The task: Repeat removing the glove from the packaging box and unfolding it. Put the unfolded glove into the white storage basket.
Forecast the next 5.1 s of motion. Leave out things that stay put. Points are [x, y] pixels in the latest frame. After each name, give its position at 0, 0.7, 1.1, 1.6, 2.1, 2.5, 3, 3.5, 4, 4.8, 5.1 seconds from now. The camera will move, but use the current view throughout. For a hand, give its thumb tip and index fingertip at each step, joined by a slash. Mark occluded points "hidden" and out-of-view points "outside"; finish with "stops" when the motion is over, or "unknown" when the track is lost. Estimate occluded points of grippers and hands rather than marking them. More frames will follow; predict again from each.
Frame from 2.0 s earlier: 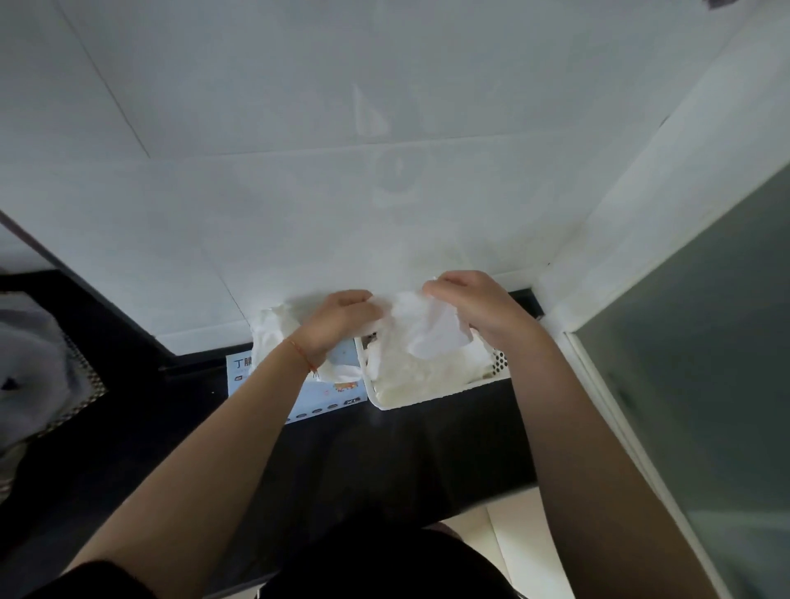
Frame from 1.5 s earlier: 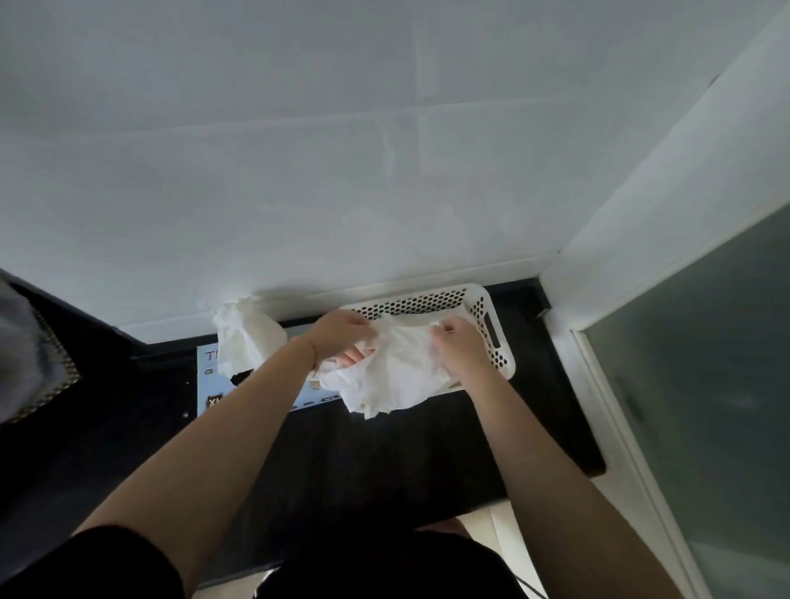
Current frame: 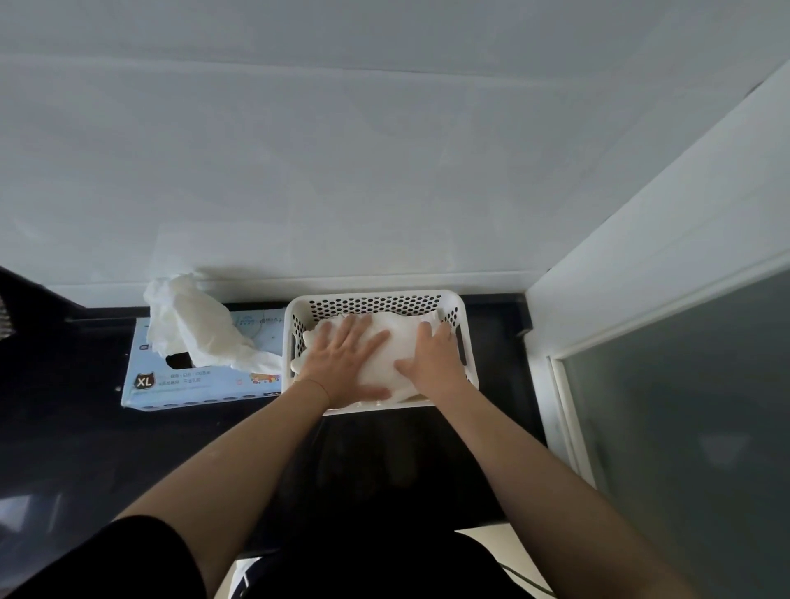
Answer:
white disposable glove: [390, 352] [338, 374] [338, 374] [338, 374] [338, 374] [338, 374] [338, 374] [338, 374] [338, 374] hidden hidden
white disposable glove: hidden hidden [180, 323] [136, 311] [143, 272] [180, 290] [181, 358] [231, 343] [281, 315] [357, 361] [375, 355]
left hand: [389, 390]/[384, 326] [232, 313]/[235, 301] [162, 289]/[168, 309] [151, 253]/[141, 257] [150, 267]/[163, 278] [137, 258]/[147, 263] [209, 303]/[209, 307] [233, 302]/[234, 306] [256, 322]/[244, 327] [350, 322]/[343, 318] [359, 309]/[351, 300]
right hand: [397, 359]/[422, 327] [275, 323]/[269, 321] [229, 310]/[220, 316] [163, 283]/[179, 261] [182, 252]/[192, 248] [222, 279]/[213, 250] [211, 340]/[214, 306] [252, 317]/[261, 294] [291, 273]/[299, 286] [412, 324]/[411, 331] [434, 326]/[434, 319]

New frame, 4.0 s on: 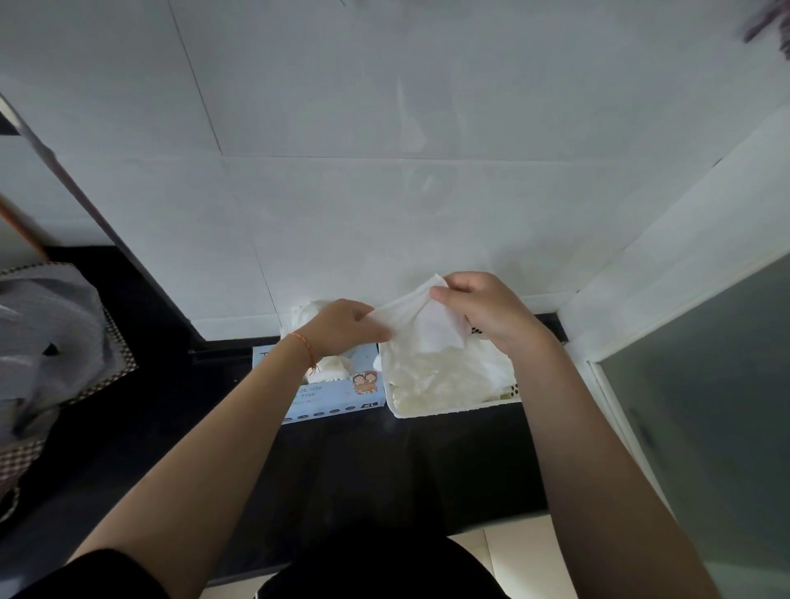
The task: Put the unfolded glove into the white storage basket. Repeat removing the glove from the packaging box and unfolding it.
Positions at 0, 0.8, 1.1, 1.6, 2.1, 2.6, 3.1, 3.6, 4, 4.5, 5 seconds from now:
white disposable glove: [417, 324] [440, 371] [450, 367] [461, 365] [459, 365] [459, 365] [459, 365] [459, 365] [459, 365] hidden hidden
white disposable glove: hidden hidden hidden hidden hidden [313, 335] [316, 285] [346, 313] [395, 309] [414, 365] [463, 360]
left hand: [391, 332]/[375, 339] [431, 340]/[424, 337] [433, 330]/[424, 324] [464, 378]/[449, 346] [377, 332]/[383, 327] [309, 321]/[305, 333] [307, 266]/[313, 274] [357, 272]/[361, 287] [371, 302]/[363, 321] [393, 335]/[388, 342] [418, 331]/[427, 323]
right hand: [432, 290]/[431, 301] [483, 337]/[481, 344] [496, 341]/[492, 336] [500, 373]/[498, 354] [430, 332]/[431, 334] [357, 329]/[359, 339] [377, 280]/[368, 268] [363, 263]/[366, 266] [425, 249]/[425, 255] [458, 312]/[457, 323] [493, 327]/[499, 333]

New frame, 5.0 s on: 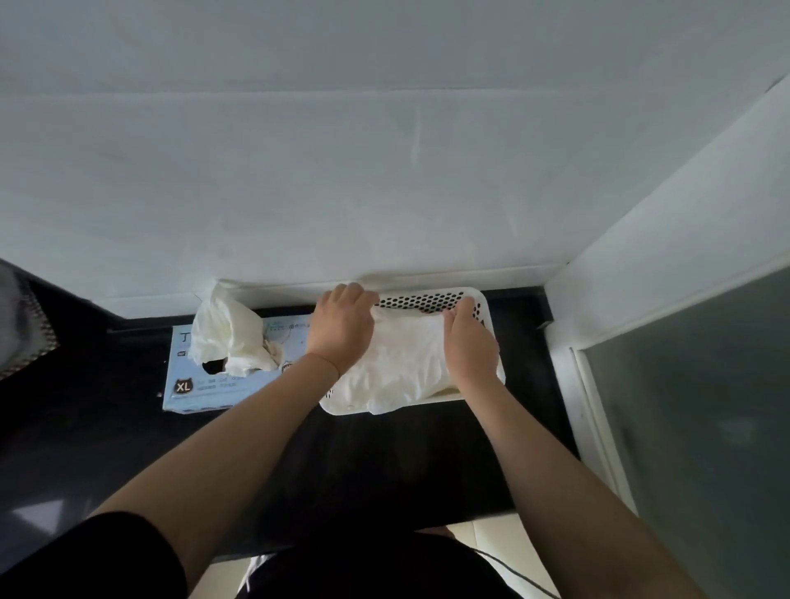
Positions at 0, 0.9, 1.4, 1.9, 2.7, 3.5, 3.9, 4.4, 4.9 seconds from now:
white disposable glove: [397, 356] [418, 352] [381, 368] [381, 368] [381, 368] [381, 368] [381, 368] [381, 368] hidden
white disposable glove: hidden hidden hidden [170, 340] [128, 334] [268, 338] [307, 361] [320, 338] [361, 366]
left hand: [359, 313]/[372, 302] [408, 389]/[401, 322] [246, 311]/[221, 309] [235, 318]/[221, 330] [215, 255]/[219, 263] [300, 304]/[315, 307] [334, 308]/[323, 317] [338, 324]/[342, 324] [356, 316]/[349, 327]
right hand: [452, 309]/[460, 314] [459, 331]/[464, 311] [332, 321]/[335, 341] [274, 324]/[284, 344] [310, 266]/[302, 267] [329, 251]/[352, 275] [336, 257]/[354, 276] [361, 254]/[363, 272] [427, 323]/[424, 334]

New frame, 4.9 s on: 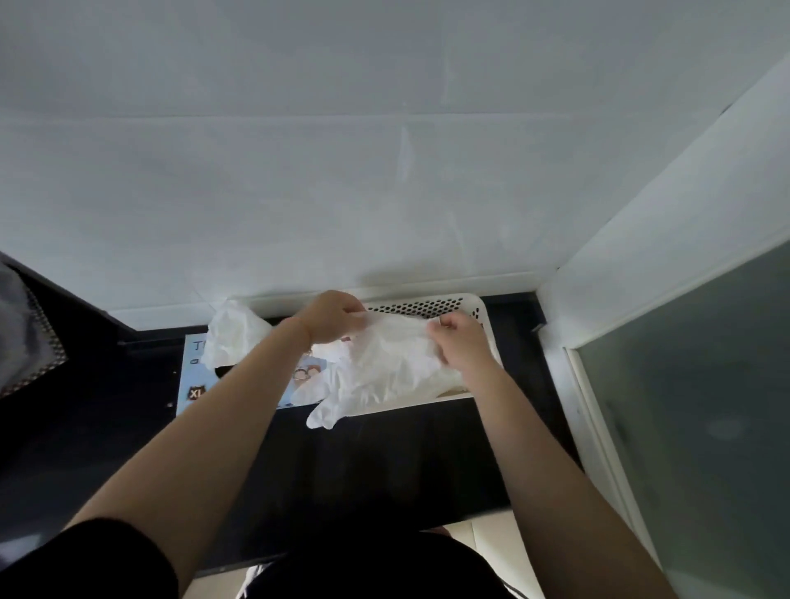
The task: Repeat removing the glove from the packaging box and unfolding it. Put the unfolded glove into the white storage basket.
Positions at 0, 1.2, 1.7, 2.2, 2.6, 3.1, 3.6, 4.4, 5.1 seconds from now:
white disposable glove: [380, 361] [423, 347] [340, 389] stops
white disposable glove: hidden hidden [223, 341] [117, 333] [53, 358] [131, 342] [170, 369] [187, 362] [225, 339]
left hand: [368, 320]/[360, 330] [418, 370]/[408, 325] [242, 330]/[228, 336] [188, 291]/[185, 312] [160, 292]/[181, 291] [220, 304]/[235, 301] [255, 306]/[250, 316] [244, 333]/[246, 341] [269, 328]/[256, 349]
right hand: [434, 325]/[432, 335] [459, 332]/[456, 330] [341, 337]/[338, 336] [307, 320]/[305, 320] [192, 289]/[215, 258] [230, 273]/[274, 286] [244, 268]/[261, 276] [275, 253]/[289, 260] [348, 245]/[352, 254]

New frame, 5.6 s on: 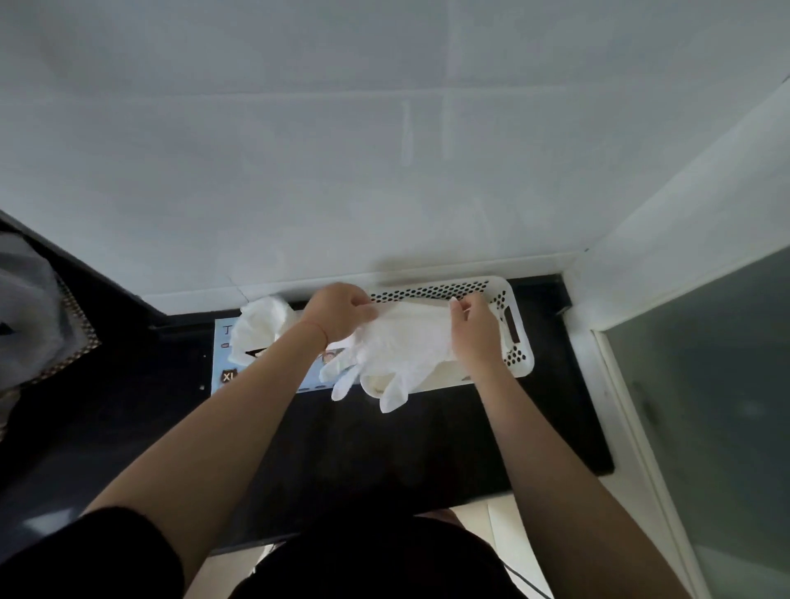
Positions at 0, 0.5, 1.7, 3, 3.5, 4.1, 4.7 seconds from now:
white disposable glove: [397, 341] [446, 341] [444, 337] [415, 359] stops
white disposable glove: hidden hidden hidden [262, 272] [293, 297] [294, 322] [349, 310]
left hand: [374, 310]/[371, 315] [428, 334]/[430, 312] [435, 344]/[420, 310] [214, 248]/[223, 259] [258, 274]/[259, 290] [274, 300]/[271, 294] [301, 329]/[294, 340]
right hand: [457, 298]/[457, 308] [486, 300]/[486, 304] [482, 317]/[480, 313] [339, 292]/[329, 281] [289, 281]/[293, 287] [290, 275]/[303, 294] [364, 266]/[360, 271]

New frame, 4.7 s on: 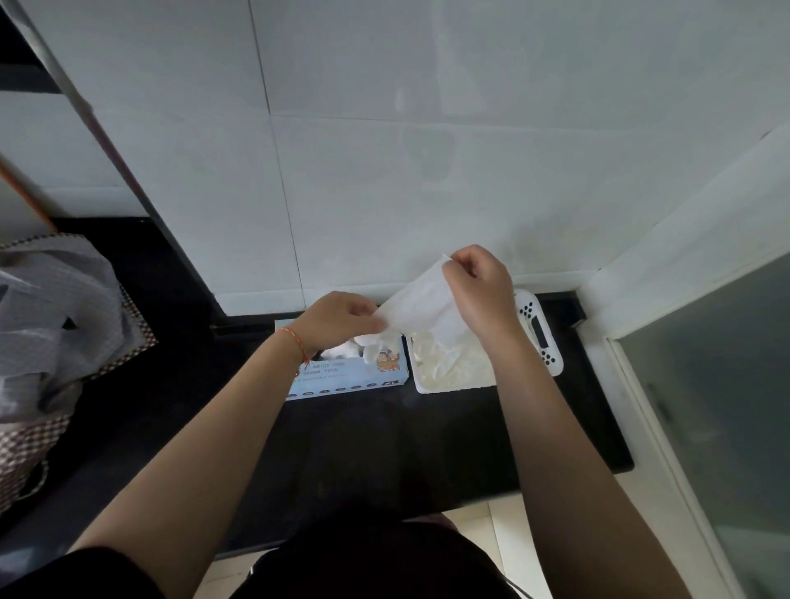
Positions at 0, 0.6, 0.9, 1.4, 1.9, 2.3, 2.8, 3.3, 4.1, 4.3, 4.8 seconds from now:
white disposable glove: [420, 309] [457, 351] [492, 346] [481, 345] stops
white disposable glove: hidden [319, 330] [319, 330] [319, 330] [319, 330] [348, 328] [331, 329] [358, 342] [363, 344] [348, 332] [355, 332]
left hand: [382, 323]/[375, 332] [440, 314]/[442, 315] [485, 330]/[487, 320] [480, 378]/[473, 323] [494, 370]/[471, 320] [360, 323]/[352, 301] [340, 368]/[301, 311] [328, 372]/[299, 310] [339, 334]/[338, 340] [313, 298]/[316, 306] [351, 288]/[346, 288]
right hand: [451, 265]/[446, 270] [515, 315]/[511, 318] [527, 309]/[522, 316] [523, 340]/[519, 328] [518, 325]/[511, 317] [421, 323]/[416, 324] [358, 340]/[344, 329] [372, 324]/[371, 321] [392, 336]/[377, 337] [391, 328]/[387, 333] [350, 274]/[357, 280]

